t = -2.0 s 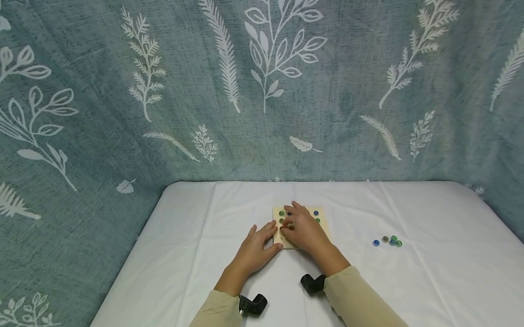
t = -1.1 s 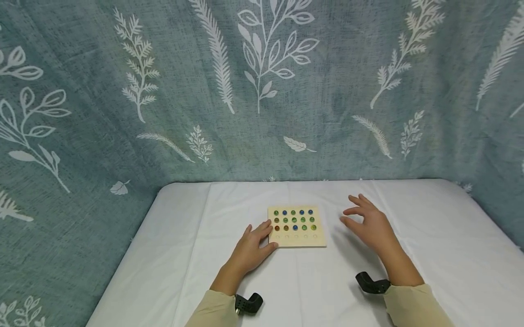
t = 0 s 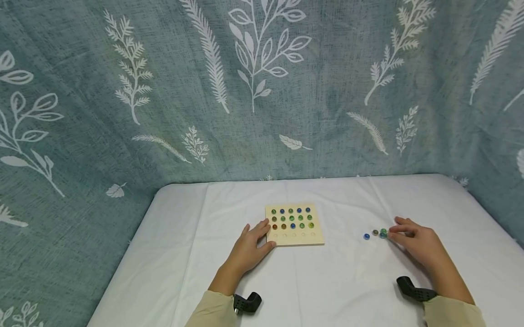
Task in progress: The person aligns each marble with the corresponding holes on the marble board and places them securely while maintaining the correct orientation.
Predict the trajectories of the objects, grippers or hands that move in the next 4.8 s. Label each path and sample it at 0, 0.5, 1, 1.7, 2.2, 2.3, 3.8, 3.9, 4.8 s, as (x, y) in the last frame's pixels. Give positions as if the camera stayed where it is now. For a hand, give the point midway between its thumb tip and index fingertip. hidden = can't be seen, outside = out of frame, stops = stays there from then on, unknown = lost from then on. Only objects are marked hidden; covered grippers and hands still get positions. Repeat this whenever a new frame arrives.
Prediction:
green glass marble: (389, 236) (388, 235) (387, 235) (374, 223) (343, 221) (339, 221) (314, 232) stops
right hand: (389, 227) (386, 232) (386, 233) (375, 218) (345, 215) (342, 215) (317, 230) (317, 230) (324, 224)

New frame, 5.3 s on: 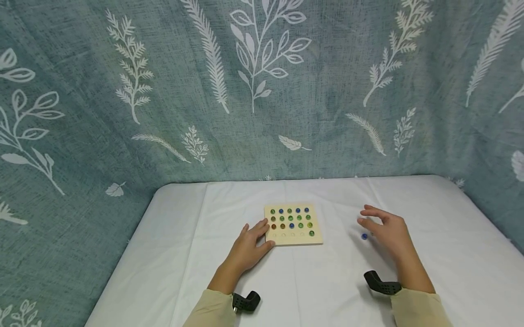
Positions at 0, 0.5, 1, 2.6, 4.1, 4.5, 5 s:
blue glass marble: (364, 236) (364, 236) (365, 235) (344, 220) (303, 232) stops
right hand: (360, 212) (365, 227) (363, 232) (345, 216) (307, 230) stops

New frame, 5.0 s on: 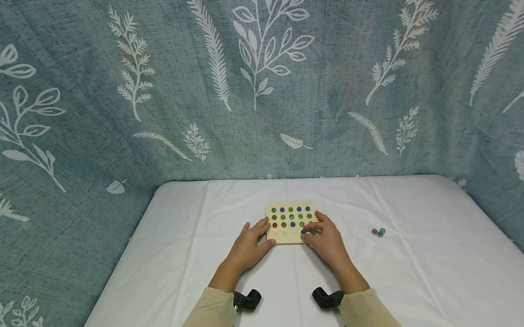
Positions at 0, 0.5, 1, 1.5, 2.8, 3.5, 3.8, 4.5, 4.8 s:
brown glass marble: (374, 232) (374, 232) (374, 232) (374, 232) (374, 231) (374, 230) (374, 230) (359, 224) (334, 221)
right hand: (308, 230) (311, 225) (341, 211) (378, 215) (375, 229) (374, 228) (374, 228) (360, 220) (337, 219)

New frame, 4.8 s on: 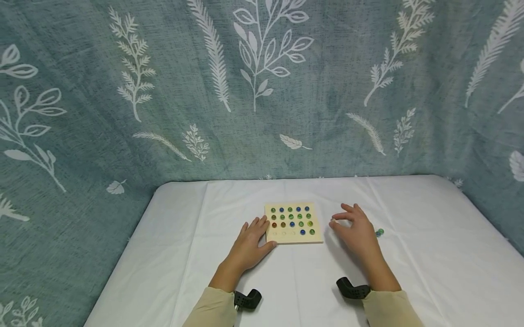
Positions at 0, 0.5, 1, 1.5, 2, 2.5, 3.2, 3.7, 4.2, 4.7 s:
brown glass marble: (333, 221) (301, 227) (294, 231) stops
right hand: (336, 218) (304, 224) (296, 231) (296, 232) (318, 224) (362, 215) (385, 223) (382, 226) stops

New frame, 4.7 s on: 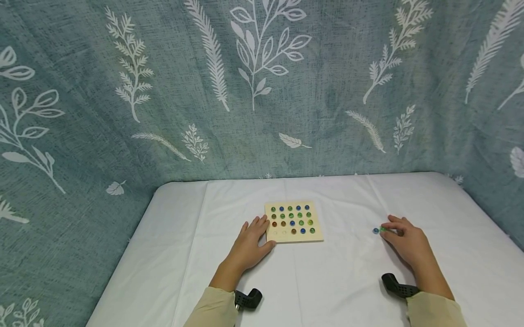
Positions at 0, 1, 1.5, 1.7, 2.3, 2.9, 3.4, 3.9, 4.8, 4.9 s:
green glass marble: (382, 230) (348, 219) (294, 228) (288, 231) stops
right hand: (383, 225) (350, 216) (299, 225) (291, 228) (288, 232) (312, 219) (356, 217) (378, 218) (375, 226) (375, 226)

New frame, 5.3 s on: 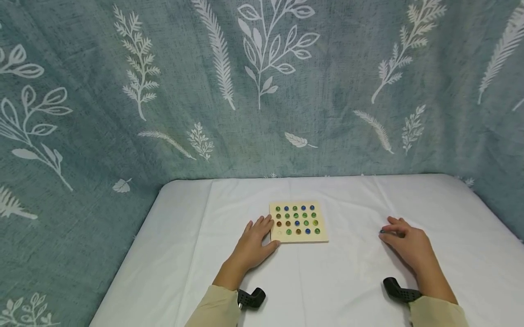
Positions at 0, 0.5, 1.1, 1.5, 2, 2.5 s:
teal-blue glass marble: (382, 232) (384, 231) (343, 216) (289, 227) (279, 232) (279, 233)
right hand: (381, 227) (383, 227) (344, 215) (293, 225) (284, 230) (284, 230)

